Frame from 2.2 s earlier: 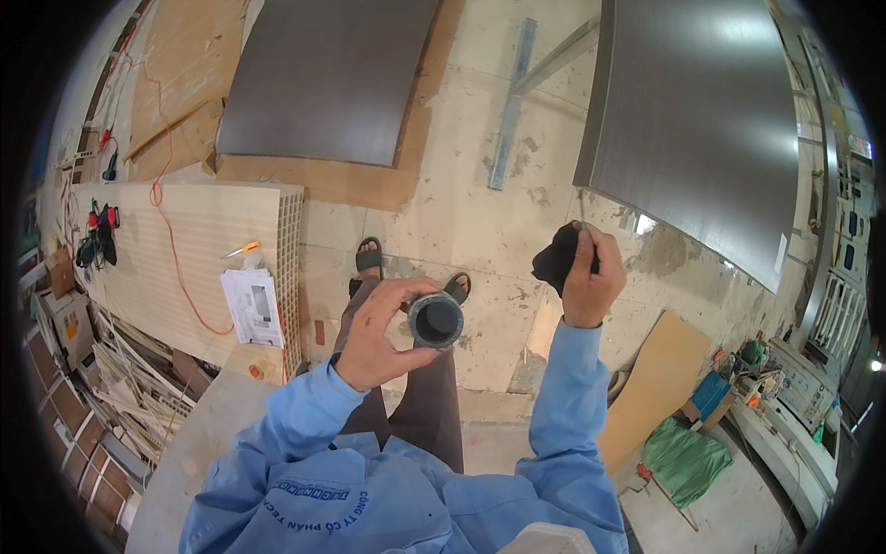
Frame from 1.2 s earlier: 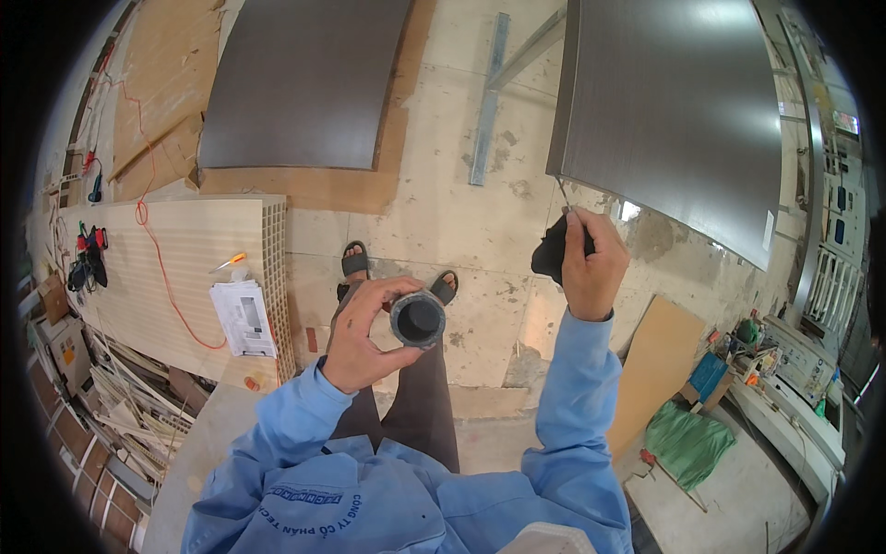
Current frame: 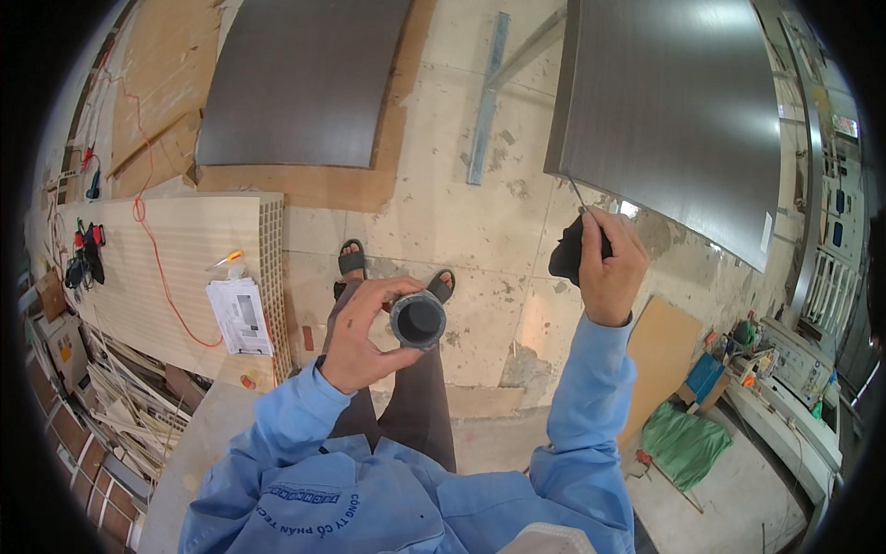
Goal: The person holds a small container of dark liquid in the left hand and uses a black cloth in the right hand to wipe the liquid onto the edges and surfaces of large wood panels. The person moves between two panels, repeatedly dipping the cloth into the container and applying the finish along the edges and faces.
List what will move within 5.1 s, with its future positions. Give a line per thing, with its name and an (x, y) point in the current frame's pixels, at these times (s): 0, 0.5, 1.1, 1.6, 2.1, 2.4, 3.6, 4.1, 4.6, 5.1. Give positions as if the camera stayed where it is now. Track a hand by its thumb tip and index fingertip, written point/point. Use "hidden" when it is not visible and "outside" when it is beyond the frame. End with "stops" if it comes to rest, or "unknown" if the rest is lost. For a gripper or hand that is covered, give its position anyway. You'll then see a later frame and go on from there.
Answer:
small jar of dark stain: (417, 320) (417, 320) (403, 318) (399, 318) (420, 322) (429, 323) (480, 331) (406, 331) (245, 288) (387, 18)
black cloth: (570, 251) (551, 251) (510, 234) (531, 233) (591, 229) (623, 240) (739, 210) (597, 168) (357, 140) (681, 145)
thin touch-up brush: (579, 197) (556, 197) (515, 179) (554, 201) (621, 209) (661, 228) (765, 194) (745, 177) (723, 159) (698, 141)
left hand: (418, 346)/(412, 290) (415, 345)/(411, 288) (407, 343)/(404, 287) (411, 343)/(406, 287) (428, 349)/(428, 293) (435, 348)/(439, 292) (479, 356)/(488, 302) (412, 356)/(406, 298) (263, 317)/(244, 253) (387, 59)/outside
right hand: (588, 217)/(587, 211) (570, 221)/(571, 214) (533, 213)/(535, 204) (567, 217)/(568, 211) (603, 221)/(606, 218) (641, 227)/(642, 223) (758, 204)/(759, 203) (598, 149)/(600, 141) (396, 58)/(388, 49) (692, 147)/(696, 148)

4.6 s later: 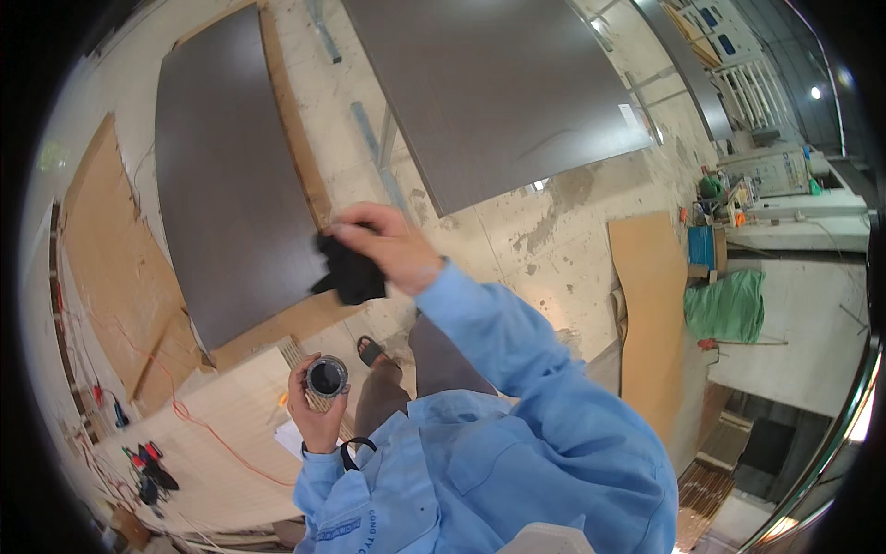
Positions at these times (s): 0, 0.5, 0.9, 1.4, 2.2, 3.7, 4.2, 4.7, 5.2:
small jar of dark stain: (325, 378) (319, 206) (349, 86) (410, 7) outside (401, 43) (371, 60) (352, 68) (350, 71)
black cloth: (349, 269) (517, 125) (520, 139) (496, 7) outside hidden (358, 217) (404, 219) (407, 211)
thin touch-up brush: (550, 108) (526, 113) (510, 69) outside outside hidden (387, 235) (427, 227) (435, 231)
left hand: (344, 388)/(315, 359) (332, 225)/(316, 181) (358, 106)/(346, 68) (406, 22)/outside (411, 9)/outside (381, 47)/(420, 46) (355, 57)/(389, 71) (335, 62)/(368, 80) (331, 67)/(365, 83)
right hand: (342, 229)/(335, 225) (524, 120)/(528, 118) (531, 122)/(530, 120) (497, 5)/outside outside (380, 60)/(388, 59) (374, 228)/(376, 232) (419, 228)/(422, 230) (420, 226)/(423, 230)

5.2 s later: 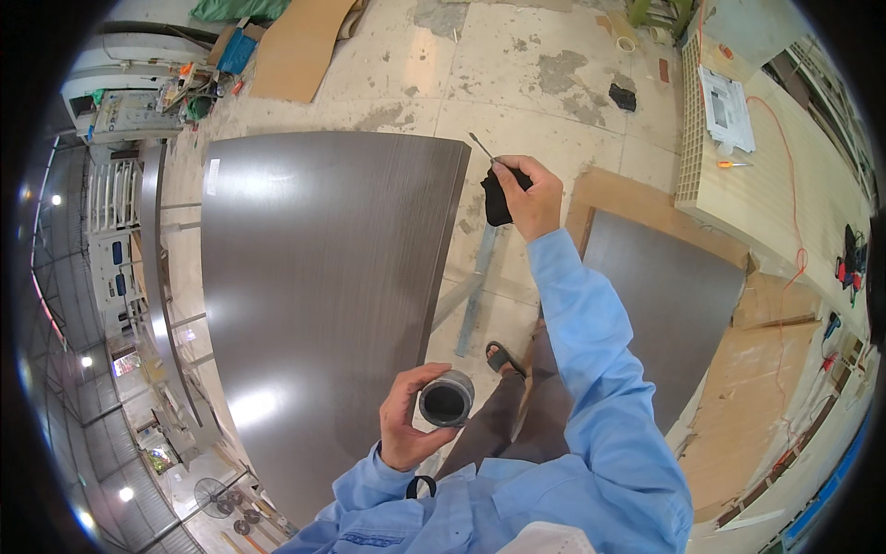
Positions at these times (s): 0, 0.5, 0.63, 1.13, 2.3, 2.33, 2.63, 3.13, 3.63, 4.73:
small jar of dark stain: (446, 400) (443, 402) (441, 402) (434, 407) (423, 411) (423, 412) (421, 416) (411, 422) (406, 423) (397, 421)
black cloth: (498, 195) (506, 190) (504, 209) (505, 224) (495, 244) (494, 259) (497, 249) (501, 251) (499, 257) (488, 292)
thin touch-up brush: (485, 151) (487, 157) (484, 181) (485, 191) (482, 215) (482, 215) (481, 221) hidden hidden (468, 273)
left hand: (462, 420)/(440, 373) (458, 424)/(436, 376) (457, 424)/(435, 376) (453, 427)/(426, 380) (446, 430)/(413, 386) (446, 431)/(413, 387) (442, 433)/(411, 392) (436, 440)/(402, 399) (428, 438)/(396, 398) (419, 437)/(386, 399)
right hand: (497, 168)/(497, 163) (499, 172)/(498, 166) (492, 187)/(490, 182) (494, 199)/(494, 192) (486, 215)/(483, 209) (482, 227)/(478, 222) (490, 228)/(489, 223) (497, 230)/(495, 222) (490, 242)/(488, 232) (484, 269)/(480, 260)

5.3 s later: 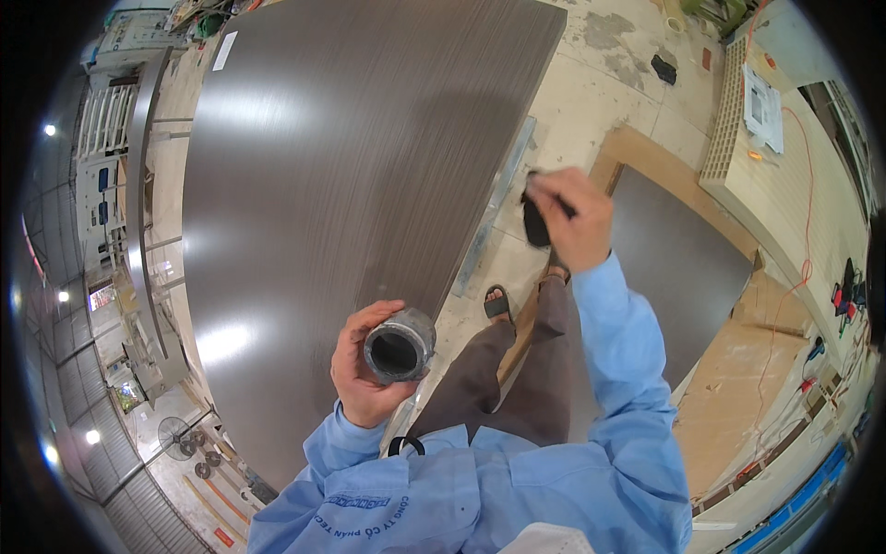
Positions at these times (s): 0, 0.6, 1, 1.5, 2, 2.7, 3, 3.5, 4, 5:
small jar of dark stain: (399, 348) (374, 389) (380, 402) (388, 407) (387, 414) (360, 421) (354, 424) (351, 425) (349, 431) (352, 443)
black cloth: (537, 216) (511, 268) (509, 274) (506, 277) (509, 271) (504, 283) (504, 299) (489, 314) (468, 359) (466, 363)
thin touch-up brush: (513, 192) (497, 223) (486, 245) (490, 242) (494, 240) (491, 240) (485, 256) (475, 278) (468, 297) (453, 332)
left hand: (423, 370)/(385, 315) (395, 405)/(361, 364) (402, 420)/(368, 379) (407, 424)/(374, 385) (407, 428)/(372, 394) (379, 435)/(346, 402) (373, 439)/(340, 406) (369, 439)/(338, 407) (368, 445)/(336, 416) (368, 454)/(340, 429)
right hand: (534, 194)/(534, 183) (508, 244)/(505, 236) (507, 240)/(505, 233) (509, 248)/(504, 240) (507, 261)/(507, 251) (498, 268)/(498, 260) (506, 277)/(508, 269) (493, 305)/(492, 298) (464, 337)/(461, 331) (460, 357)/(461, 353)

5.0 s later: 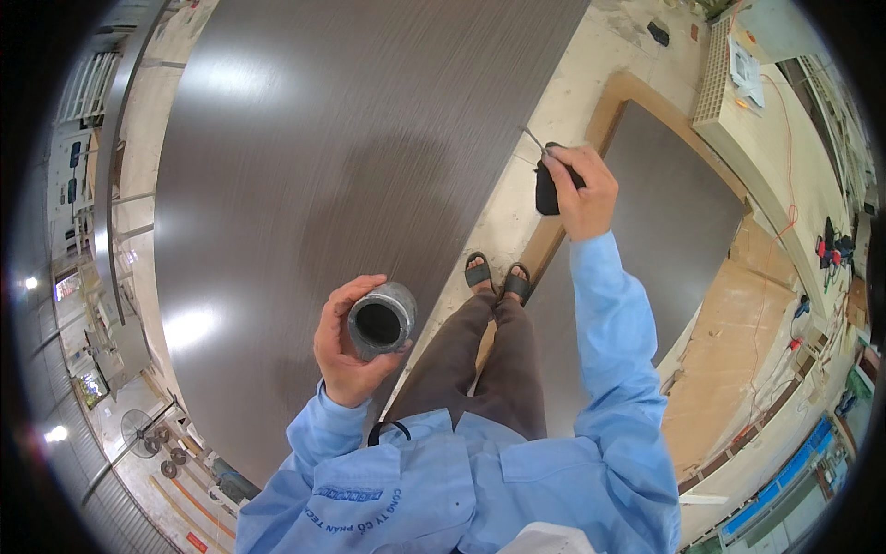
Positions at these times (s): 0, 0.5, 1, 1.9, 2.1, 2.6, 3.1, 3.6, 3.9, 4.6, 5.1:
small jar of dark stain: (382, 319) (393, 340) (387, 369) (359, 382) (353, 384) (346, 389) (341, 398) (331, 412) (335, 418) (353, 442) (359, 455)
black cloth: (550, 186) (521, 233) (506, 276) (509, 259) (482, 313) (488, 312) (479, 311) (464, 340) (465, 342) (453, 351) (444, 367)
thin touch-up brush: (537, 143) (510, 196) (482, 251) (494, 218) (461, 291) (461, 285) (461, 279) (456, 298) (453, 309) (440, 320) hidden
left hand: (403, 344)/(368, 286) (414, 364)/(380, 310) (412, 388)/(368, 344) unknown
right hand: (542, 178)/(545, 171) (515, 213)/(513, 206) (499, 249)/(494, 243) (506, 251)/(502, 243) (481, 284)/(477, 277) (487, 293)/(485, 286) (477, 307)/(474, 299) (464, 323)/(462, 319) (465, 334)/(463, 328) (451, 341)/(446, 336) (437, 350)/(432, 345)

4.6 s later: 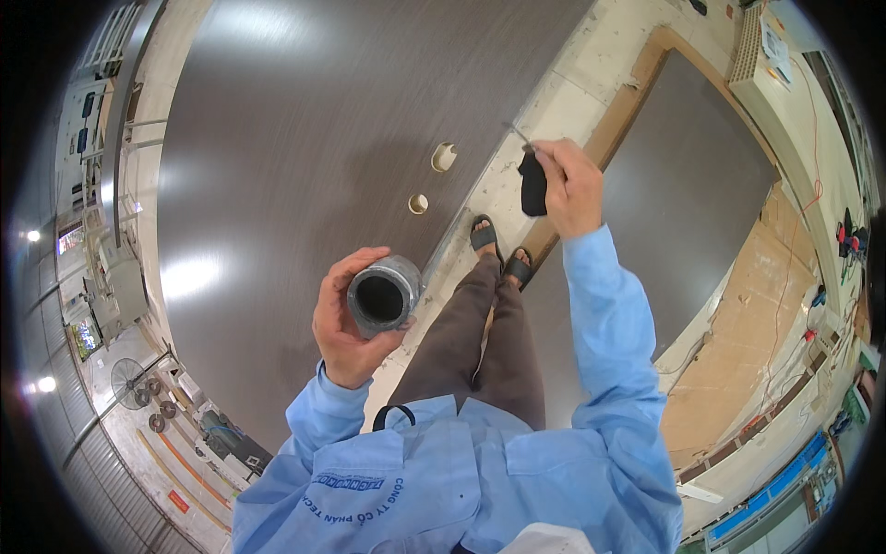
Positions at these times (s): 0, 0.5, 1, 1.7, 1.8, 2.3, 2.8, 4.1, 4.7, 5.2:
small jar of dark stain: (383, 294) (389, 318) (384, 329) (386, 338) (386, 339) (385, 349) (353, 351) (340, 354) (333, 363) (328, 362)
black cloth: (534, 183) (520, 206) (513, 233) (501, 256) (515, 228) (481, 277) (487, 279) (490, 273) (458, 316) (455, 321)
thin touch-up brush: (523, 138) hidden hidden hidden (489, 189) (451, 252) hidden (472, 234) (434, 297) (444, 291)
left hand: (406, 322)/(369, 260) (412, 341)/(376, 284) (411, 353)/(370, 298) unknown
right hand: (534, 168)/(528, 161) (514, 180)/(509, 173) (508, 204)/(509, 194) (494, 236)/(490, 227) (504, 226)/(503, 217) (482, 246)/(475, 240) (484, 256)/(481, 247) (489, 248)/(486, 240) (457, 298)/(454, 290) (458, 308)/(457, 302)

